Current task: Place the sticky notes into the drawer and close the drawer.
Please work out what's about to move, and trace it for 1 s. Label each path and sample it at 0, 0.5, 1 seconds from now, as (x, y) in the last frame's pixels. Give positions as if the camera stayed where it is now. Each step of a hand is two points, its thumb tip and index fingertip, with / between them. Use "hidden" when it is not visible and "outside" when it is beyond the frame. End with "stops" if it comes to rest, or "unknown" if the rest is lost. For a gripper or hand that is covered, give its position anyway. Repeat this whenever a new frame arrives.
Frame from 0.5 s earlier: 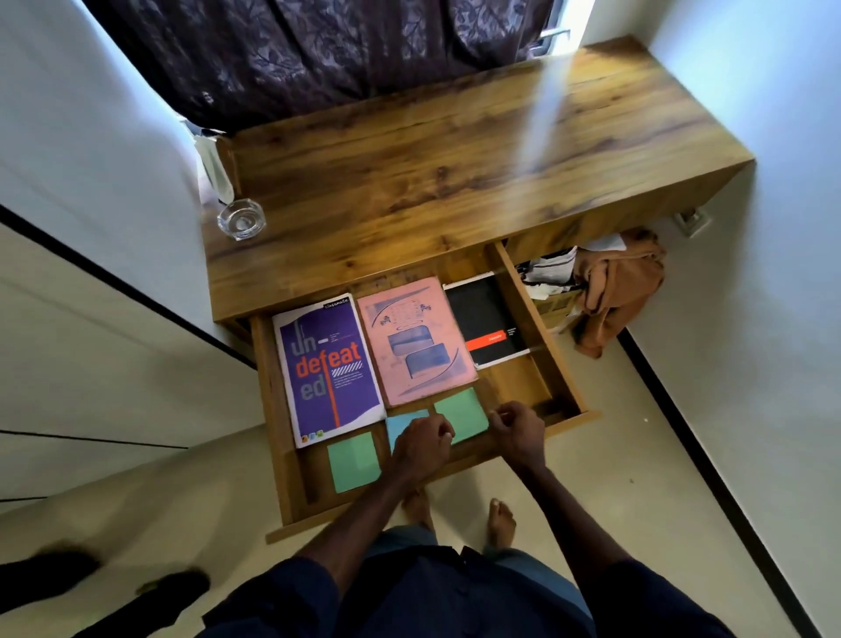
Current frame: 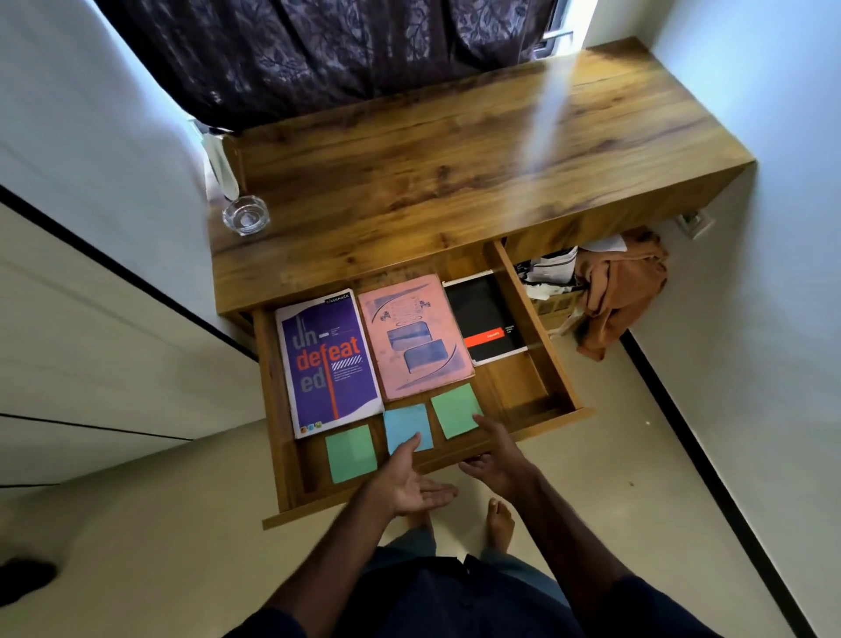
wooden desk drawer: (418, 388) (398, 364) (383, 307)
left hand: (428, 435)/(440, 475) (360, 397)/(373, 407) (337, 309)/(349, 332)
right hand: (470, 418)/(460, 428) (469, 363)/(437, 372) (445, 288)/(411, 298)

